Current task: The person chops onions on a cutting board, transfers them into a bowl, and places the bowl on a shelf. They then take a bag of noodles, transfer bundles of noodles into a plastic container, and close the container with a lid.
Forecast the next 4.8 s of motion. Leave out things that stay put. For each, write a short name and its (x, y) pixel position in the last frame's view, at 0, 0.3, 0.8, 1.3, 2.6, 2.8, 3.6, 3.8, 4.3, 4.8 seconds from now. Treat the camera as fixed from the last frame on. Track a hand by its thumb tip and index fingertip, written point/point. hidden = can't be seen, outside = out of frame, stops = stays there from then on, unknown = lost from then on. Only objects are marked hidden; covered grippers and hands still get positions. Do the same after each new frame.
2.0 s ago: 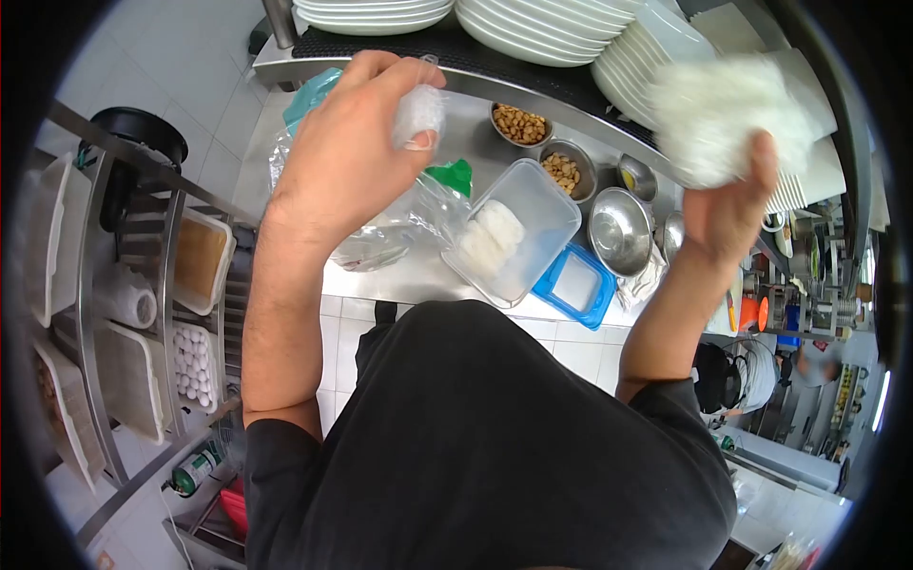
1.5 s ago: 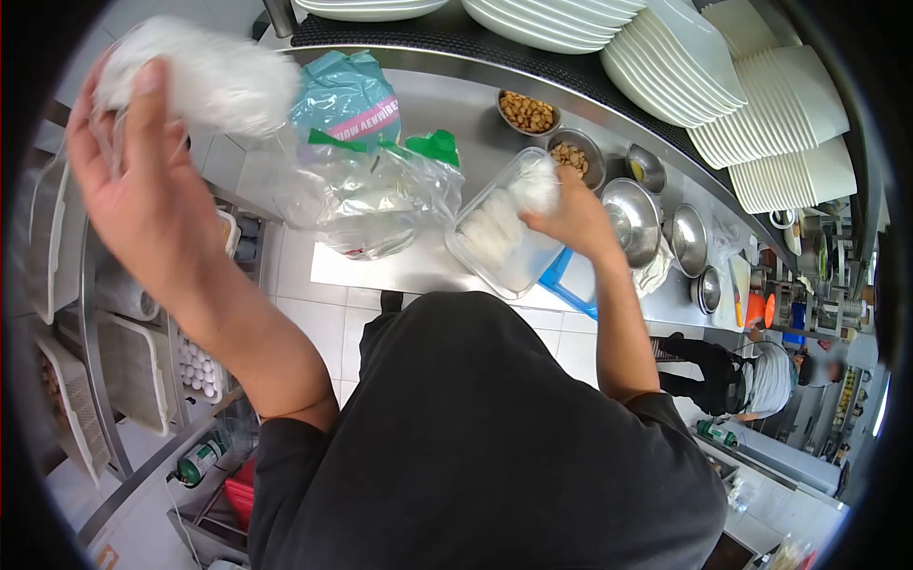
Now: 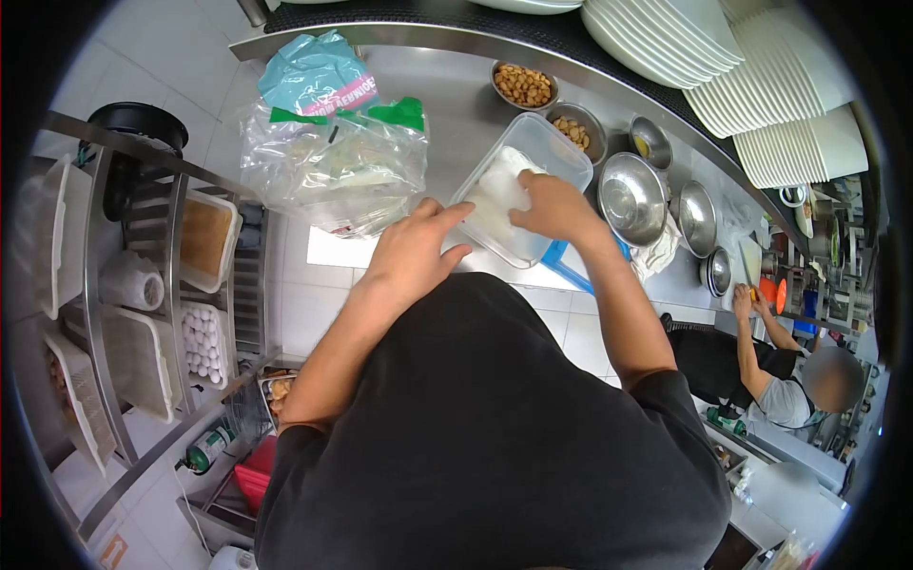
clear printed plastic noodle bag: (335, 145) (335, 145) (335, 145) (345, 165) (410, 177) (366, 158) (360, 157) (360, 156) (370, 146) (348, 149)
white noodle bundle: hidden hidden hidden hidden (567, 115) (630, 157) (492, 202) stops
left hand: (462, 250)/(467, 211) (462, 239)/(466, 218) (426, 266)/(426, 229) (354, 255)/(315, 203) (369, 229)/(341, 186) (367, 232)/(340, 190) (369, 232)/(340, 190) (370, 231)/(342, 189) (370, 237)/(342, 209) (472, 204)/(458, 180)
right hand: (516, 217)/(527, 190) (495, 233)/(501, 199) (510, 195)/(526, 162) (319, 159)/(317, 166) (558, 152)/(582, 80) (617, 182)/(637, 126) (498, 229)/(502, 200) stops

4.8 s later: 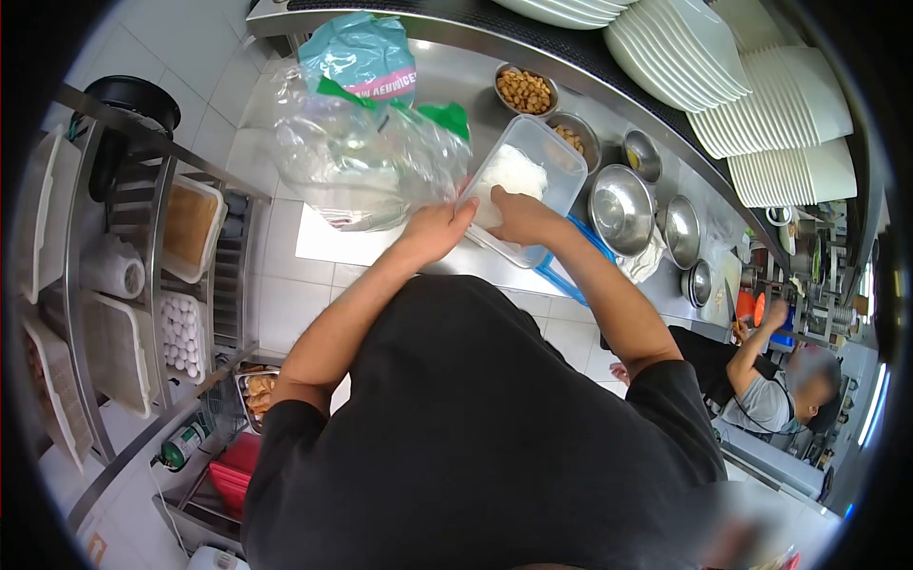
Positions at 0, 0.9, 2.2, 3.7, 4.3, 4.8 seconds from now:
clear printed plastic noodle bag: (365, 140) (365, 140) (365, 140) (416, 163) (418, 194) (414, 190)
clear plastic container: (522, 190) (533, 196) (551, 205) (538, 203) stops
white noodle bundle: (492, 207) (505, 215) (513, 222) hidden hidden hidden
left hand: (473, 206)/(458, 181) (481, 194)/(473, 185) (477, 196)/(466, 190) (359, 242)/(331, 192) (358, 227)/(333, 189) (301, 234)/(263, 175)
right hand: (490, 235)/(499, 203) (503, 234)/(508, 208) (518, 248)/(510, 241) (378, 214)/(362, 193) (371, 210)/(357, 165) (322, 245)/(319, 158)

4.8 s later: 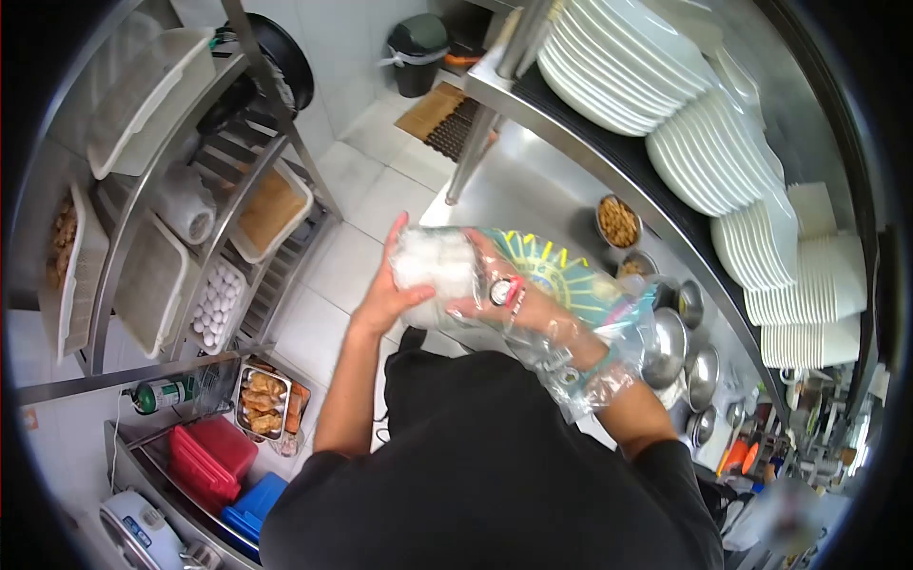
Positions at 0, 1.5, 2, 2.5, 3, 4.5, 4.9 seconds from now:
clear printed plastic noodle bag: (535, 292) (483, 257) (458, 214) (480, 236) (562, 310) (579, 378) (562, 367)
white noodle bundle: (449, 264) (654, 293) (615, 299) (618, 302) hidden (624, 302) (624, 302)
white noodle bundle: (414, 259) (329, 273) (306, 268) (319, 275) (387, 263) (507, 306) (540, 310)
left hand: (433, 289)/(405, 216) (311, 268)/(326, 231) (282, 263)/(296, 229) (297, 269)/(313, 236) (392, 275)/(398, 208) (484, 277)/(495, 286) (460, 246)/(460, 267)
right hand: (451, 309)/(465, 229) (665, 326)/(678, 274) (613, 329)/(644, 287) (613, 326)/(650, 291) (678, 319)/(673, 310) (501, 345)/(527, 288) (527, 353)/(546, 291)

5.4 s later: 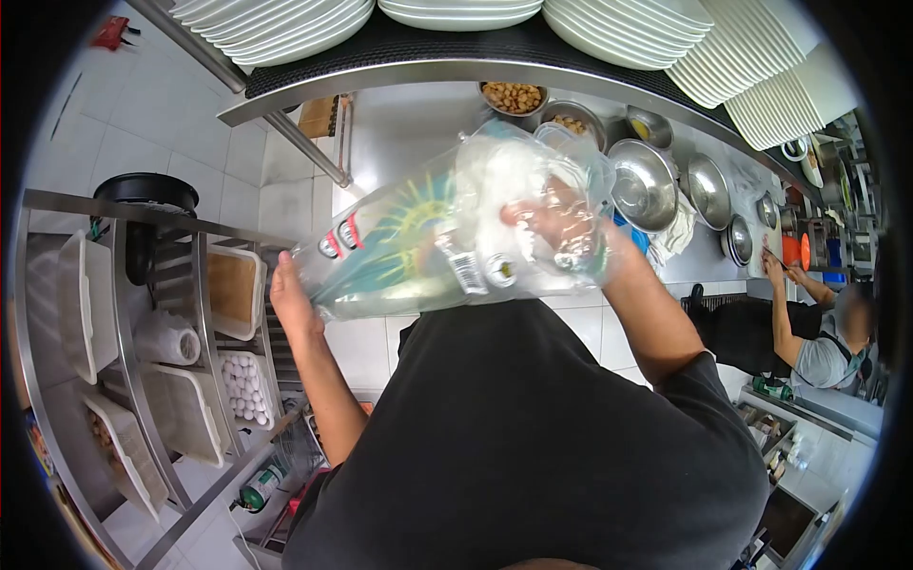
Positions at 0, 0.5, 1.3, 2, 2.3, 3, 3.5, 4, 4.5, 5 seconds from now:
clear printed plastic noodle bag: (442, 235) (276, 234) (438, 259) (426, 235) (435, 237) (470, 278) (492, 344) (551, 386) (584, 355) (584, 355)
clear plastic container: (564, 178) (564, 178) (560, 197) (554, 194) (555, 194) (551, 202) (551, 202) (551, 202) (551, 202) (546, 215)
blue lid with clear flap: (628, 235) (628, 235) (628, 235) (628, 235) (628, 235) (628, 235) (608, 249) (686, 296) (705, 279) (599, 256)
white noodle bundle: (506, 185) (577, 185) (534, 217) (533, 214) (537, 220) (538, 225) (538, 225) (538, 225) (538, 225) hidden
left hand: (282, 253)/(301, 254) (180, 331)/(176, 324) (495, 236)/(506, 196) (501, 250)/(517, 212) (502, 259)/(513, 227) (472, 268)/(488, 231) (407, 311)/(395, 303) (451, 364)/(435, 362) (532, 293)/(510, 263) (504, 252)/(488, 257)
right hand: (497, 217)/(488, 206) (565, 214)/(580, 167) (549, 250)/(545, 197) (527, 249)/(528, 185) (538, 226)/(540, 208) (612, 228)/(613, 227) (622, 276)/(624, 283) (690, 310)/(689, 305) (644, 269)/(664, 266) (566, 307)/(571, 290)

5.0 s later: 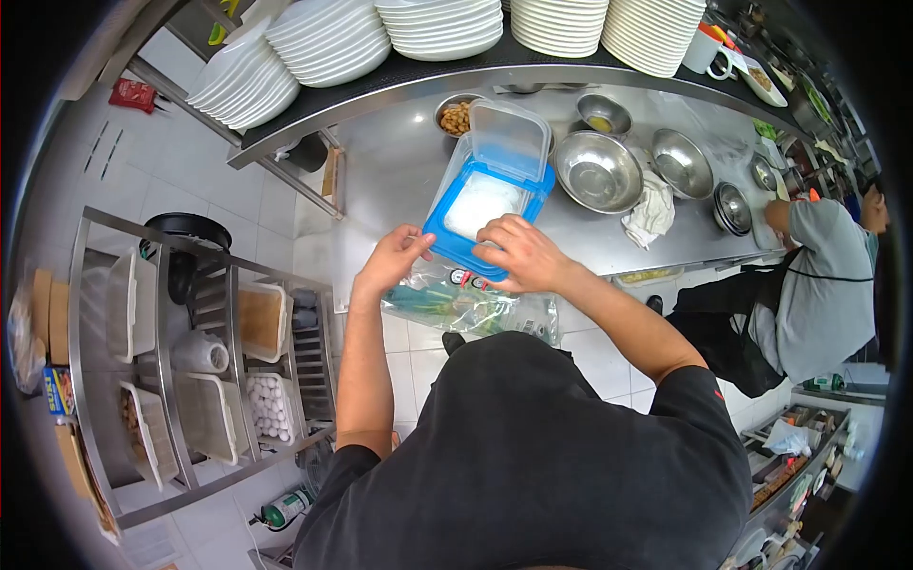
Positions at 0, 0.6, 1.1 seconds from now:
blue lid with clear flap: (488, 211) (490, 201) (484, 190)
left hand: (431, 235)/(426, 246) (441, 232)/(433, 247) (443, 217)/(437, 226)
right hand: (490, 274)/(482, 253) (545, 152)/(541, 147) (523, 148)/(526, 136)

